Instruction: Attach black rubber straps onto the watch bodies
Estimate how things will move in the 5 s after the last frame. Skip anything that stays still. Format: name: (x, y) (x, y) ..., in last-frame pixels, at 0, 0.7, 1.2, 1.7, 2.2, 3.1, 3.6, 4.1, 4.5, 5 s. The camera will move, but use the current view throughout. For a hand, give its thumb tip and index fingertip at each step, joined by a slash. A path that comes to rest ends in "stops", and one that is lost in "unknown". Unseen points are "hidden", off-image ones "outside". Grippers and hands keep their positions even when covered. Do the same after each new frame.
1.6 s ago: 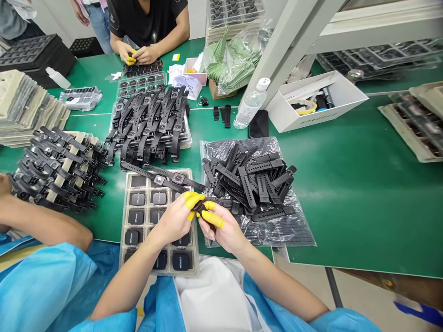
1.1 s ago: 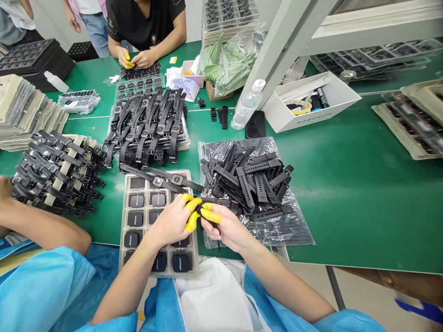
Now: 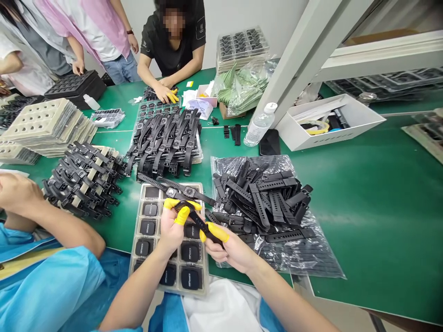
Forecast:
black square smartwatch body: (183, 206) (213, 223) (215, 222) (214, 223) (187, 220) (150, 190) stops
black rubber watch strap: hidden hidden hidden hidden hidden hidden (262, 195) (263, 203) (265, 212) (250, 222)
left hand: (182, 206)/(179, 202) (204, 225)/(221, 214) (207, 228)/(221, 212) (209, 232)/(221, 214) (167, 215)/(176, 218) (140, 185)/(140, 186) (143, 192)/(150, 183) (168, 206)/(171, 202) (190, 218)/(190, 212) (187, 215)/(188, 213)
right hand: (207, 226)/(207, 237) (214, 227)/(214, 234) (218, 224)/(219, 229) (216, 224)/(217, 231) (213, 235)/(210, 235) (256, 194)/(258, 189) (259, 195)/(257, 193) unknown

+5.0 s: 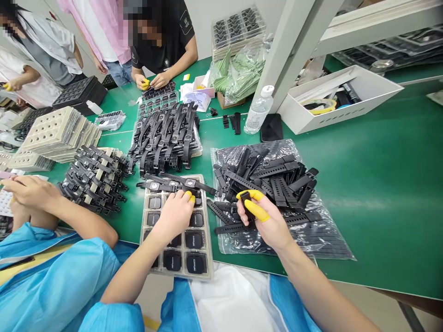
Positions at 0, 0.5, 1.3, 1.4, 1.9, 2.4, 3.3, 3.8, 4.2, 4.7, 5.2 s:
black square smartwatch body: (196, 199) (193, 202) (213, 212) (214, 212) (212, 216) (188, 203) (211, 214) (213, 213) (214, 215) (216, 215) (189, 206)
black rubber watch strap: (248, 207) (235, 220) (224, 228) (224, 227) (225, 230) (207, 217) hidden hidden hidden (209, 240) (205, 209)
left hand: (189, 207)/(191, 205) (193, 208)/(195, 207) (206, 218)/(218, 206) (207, 219)/(218, 205) (209, 224)/(220, 211) (193, 206)/(193, 201) (207, 217)/(219, 205) (206, 217)/(218, 203) (210, 223)/(221, 206) (205, 222)/(216, 203) (172, 199)/(176, 202)
right hand: (245, 200)/(240, 198) (231, 212)/(226, 213) (218, 218)/(217, 224) (218, 217)/(218, 223) (217, 217)/(218, 225) (215, 220)/(216, 232) (211, 222)/(213, 228) (215, 214)/(217, 220) (215, 214)/(217, 219) (217, 222)/(217, 221) (213, 209)/(210, 208)

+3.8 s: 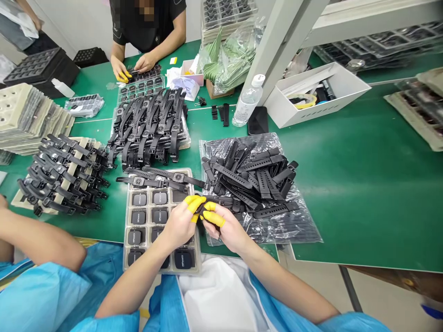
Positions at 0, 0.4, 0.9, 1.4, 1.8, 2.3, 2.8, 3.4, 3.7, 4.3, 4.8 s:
black square smartwatch body: (201, 208) (202, 211) (203, 211) (176, 201) (178, 195) stops
black square smartwatch body: (160, 197) (160, 197) (160, 197) (160, 198) (160, 199) (160, 199) (160, 201) (188, 213) (189, 212) (191, 215) (187, 213)
black rubber watch strap: hidden hidden (198, 237) (192, 204) (194, 200) (195, 200) (195, 200) hidden hidden hidden hidden
black rubber watch strap: hidden hidden hidden hidden hidden (217, 169) (215, 192) (201, 231) (202, 228) stops
left hand: (194, 212)/(206, 198) (198, 219)/(210, 201) (193, 218)/(204, 198) (158, 196)/(162, 198) (160, 190)/(158, 189) (156, 207)/(156, 203) (162, 207)/(160, 200) (182, 217)/(196, 204) (183, 217)/(195, 201) (186, 223)/(197, 207) (189, 221)/(194, 205)
right hand: (203, 211)/(205, 216) (203, 210)/(205, 215) (205, 218)/(205, 217) (201, 204)/(197, 202) (203, 196)/(203, 195) (218, 173)/(216, 167) (217, 191)/(211, 190) (191, 221)/(192, 226) (193, 216)/(194, 220) (193, 216)/(196, 223) (196, 215)/(196, 222)

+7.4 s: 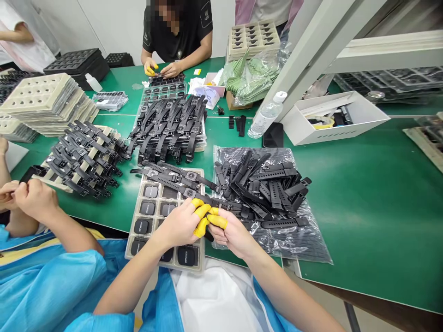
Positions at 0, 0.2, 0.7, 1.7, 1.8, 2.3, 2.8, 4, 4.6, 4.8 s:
black square smartwatch body: (207, 218) (208, 217) (171, 200) (169, 190) stops
black square smartwatch body: (151, 191) (151, 191) (151, 192) (151, 193) (151, 194) (160, 202) (219, 219) (215, 217) (176, 188) (196, 197)
black rubber watch strap: hidden (207, 239) (189, 204) (186, 198) (186, 198) hidden hidden hidden hidden hidden
black rubber watch strap: hidden hidden hidden (220, 172) (218, 173) (229, 200) (227, 237) (226, 232) (201, 213) (207, 224)
left hand: (203, 222)/(212, 208) (204, 222)/(215, 207) (150, 197)/(158, 197) (147, 199)/(149, 197) (148, 199)/(149, 197) (163, 209)/(170, 199) (211, 224)/(227, 212) (211, 224)/(222, 212) (184, 189)/(180, 188) (200, 199)/(200, 189)
right hand: (207, 214)/(211, 220) (208, 214)/(210, 221) (198, 210)/(196, 213) (218, 176)/(222, 172) (218, 177)/(221, 173) (222, 199)/(224, 198) (222, 227)/(219, 240) (220, 219)/(218, 229) (219, 224)/(219, 235) (223, 217)/(222, 222)

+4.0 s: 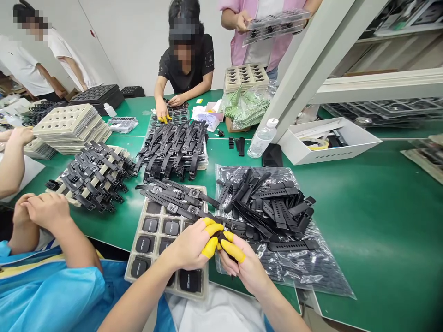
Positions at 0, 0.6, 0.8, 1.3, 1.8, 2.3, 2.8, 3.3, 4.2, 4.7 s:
black square smartwatch body: (219, 235) (180, 203) (199, 214) (222, 233) (224, 238) (214, 224) (154, 214) (154, 204) stops
black square smartwatch body: (194, 231) (194, 231) (194, 231) (194, 231) (194, 231) (194, 231) (194, 231) (194, 231) (196, 229) (213, 223)
black rubber watch strap: (230, 253) (205, 231) (210, 243) (217, 241) (224, 238) (230, 236) (168, 228) hidden hidden hidden
black rubber watch strap: hidden hidden hidden hidden hidden hidden hidden hidden (266, 234) (282, 234)
left hand: (215, 243)/(225, 231) (188, 205)/(184, 204) (203, 216)/(203, 206) (210, 236)/(228, 224) (218, 244)/(228, 229) (194, 227)/(212, 215) (141, 209)/(146, 211) (140, 195)/(138, 195) (194, 231)/(192, 233) (217, 230)/(218, 217)
right hand: (224, 238)/(222, 249) (223, 243)/(223, 256) (226, 235)/(226, 242) (224, 236)/(224, 245) (224, 236)/(225, 243) (226, 241)/(224, 242) (264, 237)/(264, 232) (264, 237)/(264, 231) (269, 234)/(267, 235) (284, 238)/(281, 230)

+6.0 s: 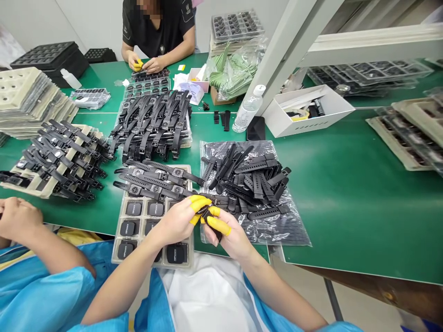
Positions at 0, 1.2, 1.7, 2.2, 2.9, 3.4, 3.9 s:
black square smartwatch body: (204, 210) (178, 195) (206, 210) (208, 211) (208, 208) (175, 213) (178, 207)
black rubber watch strap: (215, 229) (200, 216) (202, 234) hidden hidden (190, 219) (196, 216)
left hand: (199, 214)/(213, 204) (184, 196)/(184, 192) (198, 215)/(215, 203) (202, 219)/(217, 203) (200, 217)/(211, 199) (152, 205)/(160, 208) (158, 201)/(159, 200)
right hand: (208, 216)/(206, 222) (207, 220)/(205, 234) (205, 217)/(205, 226) (211, 212)/(211, 219) (211, 217)/(210, 216) (202, 221)/(196, 222) (210, 210)/(206, 208)

